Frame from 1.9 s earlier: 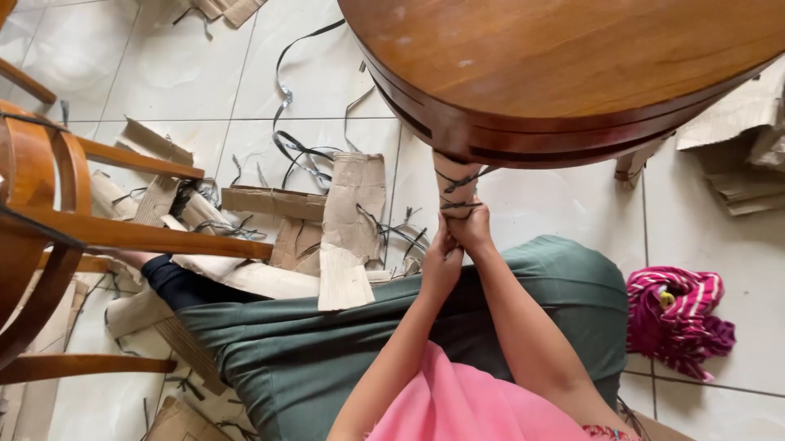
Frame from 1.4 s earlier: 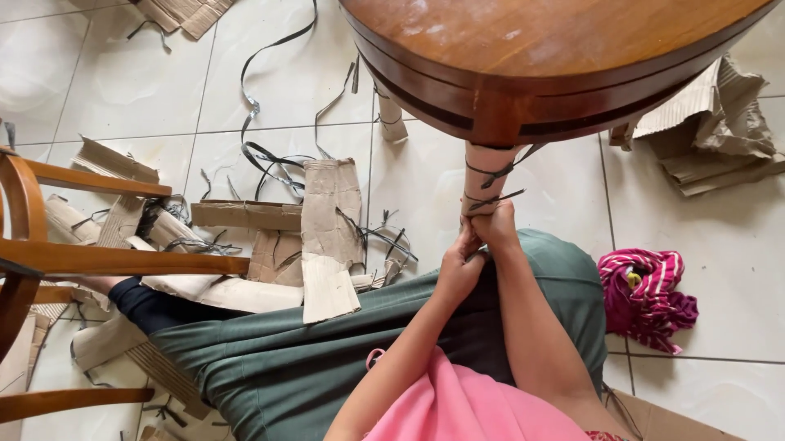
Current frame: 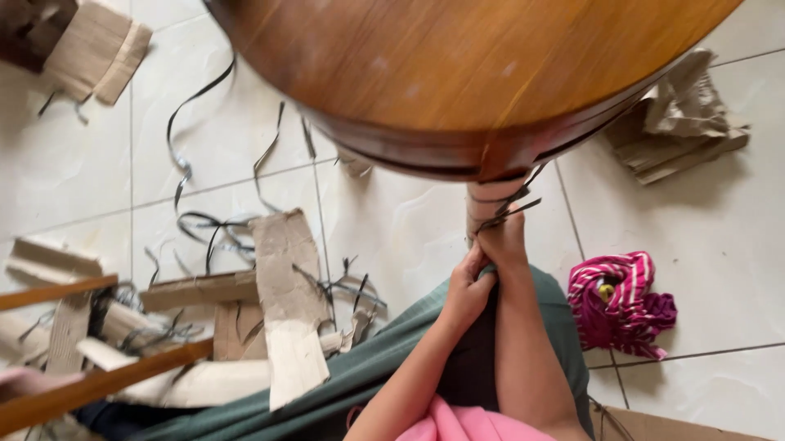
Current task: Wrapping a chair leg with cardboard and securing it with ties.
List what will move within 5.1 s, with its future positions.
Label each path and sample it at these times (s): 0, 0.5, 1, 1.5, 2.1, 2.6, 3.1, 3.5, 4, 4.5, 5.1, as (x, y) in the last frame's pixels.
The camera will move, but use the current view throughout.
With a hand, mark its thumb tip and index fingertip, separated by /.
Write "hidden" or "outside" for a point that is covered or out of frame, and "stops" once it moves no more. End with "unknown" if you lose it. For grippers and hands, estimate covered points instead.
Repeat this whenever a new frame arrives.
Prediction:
round wooden table: (472, 67) (499, 47) (313, 183) stops
wide torn cardboard piece: (290, 300) (290, 300) (290, 300) (290, 300) (290, 300) (290, 300) (292, 291) (290, 263) (349, 221) stops
short black plastic tie: (326, 285) (326, 285) (326, 285) (326, 285) (326, 285) (326, 285) (330, 291) (350, 282) (337, 290) (276, 319) (319, 285)
long black plastic strap: (186, 218) (186, 218) (186, 218) (186, 218) (186, 218) (186, 218) (186, 218) (186, 218) (210, 248) (190, 262) (201, 256)
left hand: (495, 274)/(487, 225) (521, 262)/(531, 226) (511, 271)/(502, 224) (437, 325)/(439, 306) (285, 422)/(288, 411) (283, 393)/(252, 382) (289, 379)/(259, 364) (297, 323)/(288, 311) (309, 311)/(300, 298) (270, 340)/(262, 317) (317, 379)/(309, 361)
right hand: (475, 230)/(486, 211) (501, 218)/(511, 203) (503, 243)/(509, 248) (381, 307)/(379, 299) (360, 312)/(362, 308) (319, 307)/(339, 281) (325, 297)/(329, 287) (344, 287)/(345, 296) (336, 304)/(341, 303) (282, 326)/(285, 317) (311, 290)/(311, 272)

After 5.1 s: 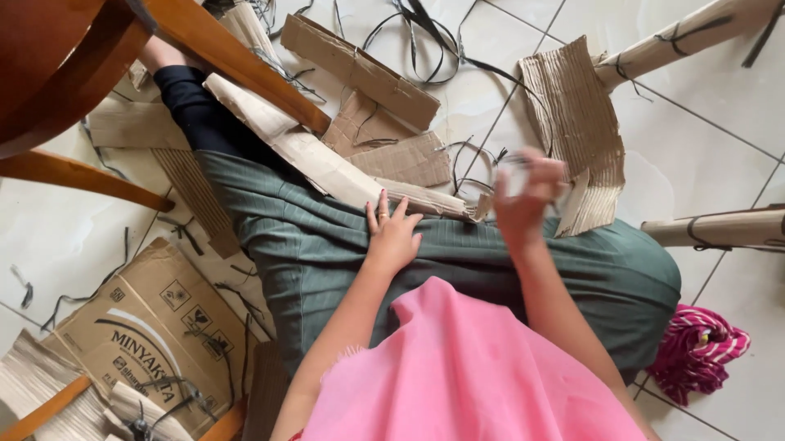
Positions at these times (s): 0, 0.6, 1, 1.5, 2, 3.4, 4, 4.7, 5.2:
corrugated cardboard strip: (423, 200) (392, 201) (345, 204) (309, 217) (237, 227) (307, 231) (297, 170) (286, 102) (284, 109)
curled pale cardboard piece: (329, 169) (329, 169) (329, 169) (329, 169) (329, 169) (218, 208) (201, 188) (256, 178) (206, 240)
short black plastic tie: (518, 165) (432, 201) (408, 192) (422, 212) (354, 233) (297, 213) (284, 182) (270, 149) (266, 186)
long black plastic strap: (439, 43) outside stops
left hand: (421, 238)/(420, 219) (402, 265)/(402, 263) (399, 362)/(395, 364) (398, 413)/(397, 401) (357, 371)/(350, 360) (289, 230)/(289, 213) (283, 213)/(284, 200) (268, 135)/(263, 153) (283, 197)/(266, 193)
right hand: (500, 164)/(524, 148) (422, 213)/(425, 198) (398, 200)/(396, 187) (402, 226)/(400, 207) (340, 245)/(332, 233) (298, 194)/(291, 177) (298, 163)/(291, 151) (307, 138)/(310, 122) (307, 150)/(315, 129)

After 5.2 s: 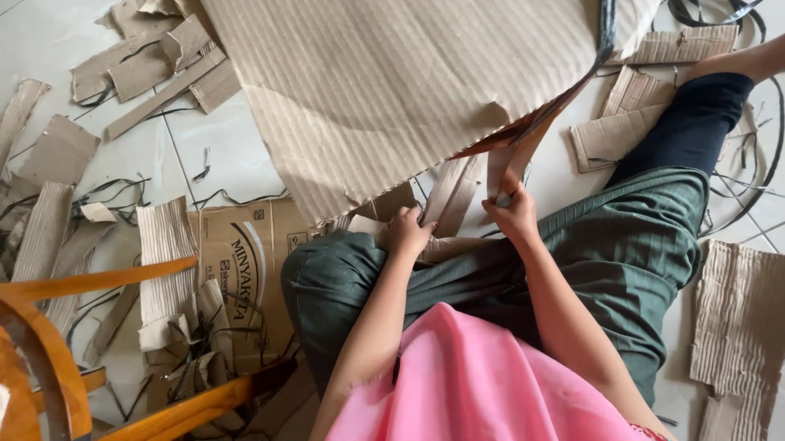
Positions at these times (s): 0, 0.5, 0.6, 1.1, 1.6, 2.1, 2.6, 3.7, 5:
corrugated cardboard strip: (500, 169) (437, 200) (439, 194) (441, 195) (432, 202) (484, 314) (510, 186) (523, 179) (523, 179)
curled pale cardboard piece: (399, 239) (437, 238) stops
short black plastic tie: (428, 208) (406, 237) (423, 225) (421, 230) (421, 244) (463, 243) (524, 218) (539, 234) (584, 239)
left hand: (435, 225)/(422, 213) (425, 236)/(421, 232) (426, 232)/(415, 236) (442, 242)/(412, 199) (440, 256)/(436, 244) (446, 268)/(454, 273) (489, 210)/(488, 205) (525, 240)/(529, 240) (481, 227)/(479, 229)
right hand: (485, 204)/(501, 192) (448, 244)/(470, 188) (435, 237)/(462, 180) (431, 245)/(469, 198) (445, 248)/(467, 234) (499, 244)/(488, 238) (554, 227)/(554, 195) (562, 227)/(553, 228) (625, 248)/(611, 253)

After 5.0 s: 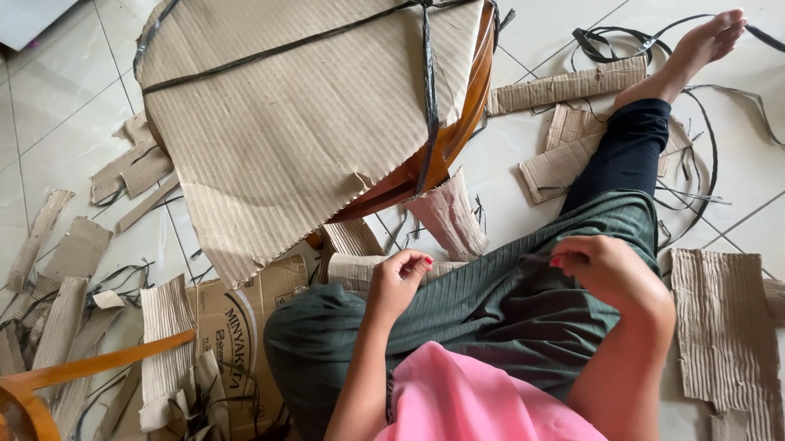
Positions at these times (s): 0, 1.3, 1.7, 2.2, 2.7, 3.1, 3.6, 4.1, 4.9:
short black plastic tie: (527, 258) (442, 180) (441, 192) (442, 202) (458, 208) (458, 206) (440, 212) stops
left hand: (429, 260)/(430, 263) (376, 207)/(378, 199) (404, 243)/(406, 257) (452, 236)/(444, 232) (450, 217)/(460, 210) (450, 216)/(460, 210) (435, 205)/(429, 200) (431, 221)/(429, 217) (419, 212)/(430, 222)
right hand: (564, 262)/(555, 268) (487, 169)/(472, 163) (488, 197)/(480, 186) (471, 200)/(457, 190) (470, 216)/(476, 208) (471, 210)/(464, 199) (458, 217)/(444, 221) (468, 206)/(457, 211) (468, 198)/(464, 211)

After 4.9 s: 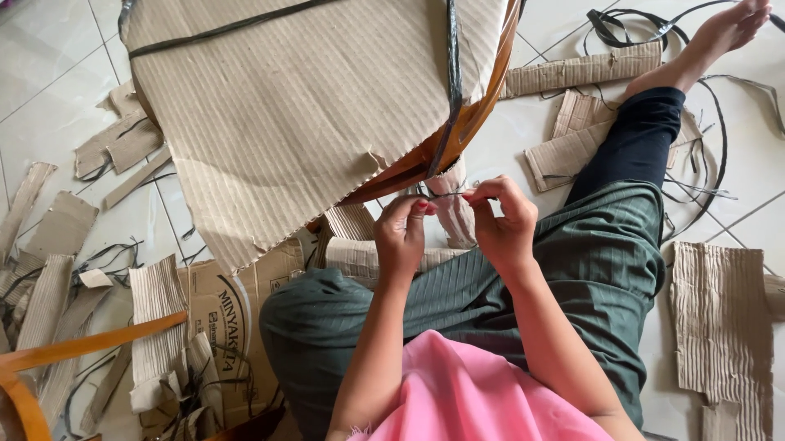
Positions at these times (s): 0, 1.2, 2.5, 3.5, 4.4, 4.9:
left hand: (423, 200)/(433, 210) (433, 196)/(423, 199) (432, 191)/(430, 187) (433, 199)/(441, 192) (428, 205)/(423, 209) (436, 204)/(415, 206)
right hand: (475, 187)/(471, 201) (439, 216)/(434, 225) (444, 199)/(451, 210) (441, 199)/(433, 205) (451, 198)/(440, 198) (447, 201)/(436, 197)

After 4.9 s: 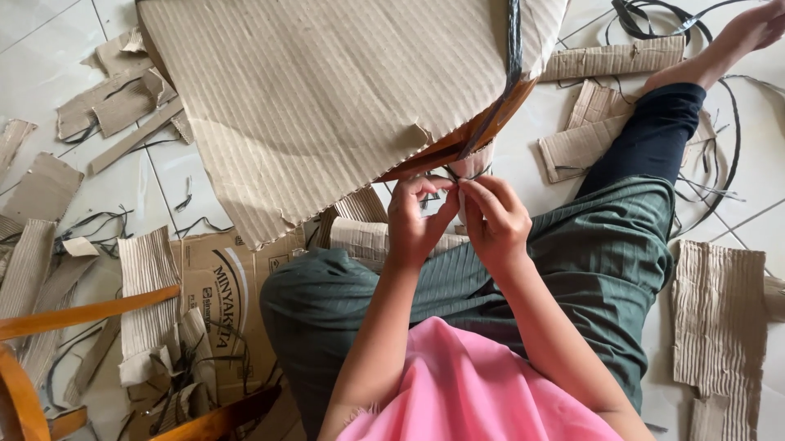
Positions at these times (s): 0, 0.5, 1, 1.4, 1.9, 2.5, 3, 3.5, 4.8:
curled pale cardboard piece: (374, 240) (374, 240) (374, 240) (374, 240) (372, 239) (369, 262) (366, 250) stops
short black plastic tie: hidden hidden hidden hidden (417, 191) (414, 247) (421, 234) (451, 231) (535, 181)
left hand: (456, 191)/(436, 192) (456, 187)/(435, 179) (457, 188)/(426, 174) (441, 184)/(418, 166) (417, 253)/(425, 236) (415, 271)/(420, 264) (435, 249)/(426, 222) (430, 226)/(431, 222) (432, 226)/(415, 201)
right hand: (470, 188)/(460, 184) (477, 184)/(466, 188) (472, 186)/(466, 185) (480, 180)/(491, 171) (439, 247)/(433, 230) (421, 235)/(421, 238) (429, 239)/(427, 232) (483, 237)/(477, 231) (600, 178)/(597, 192)

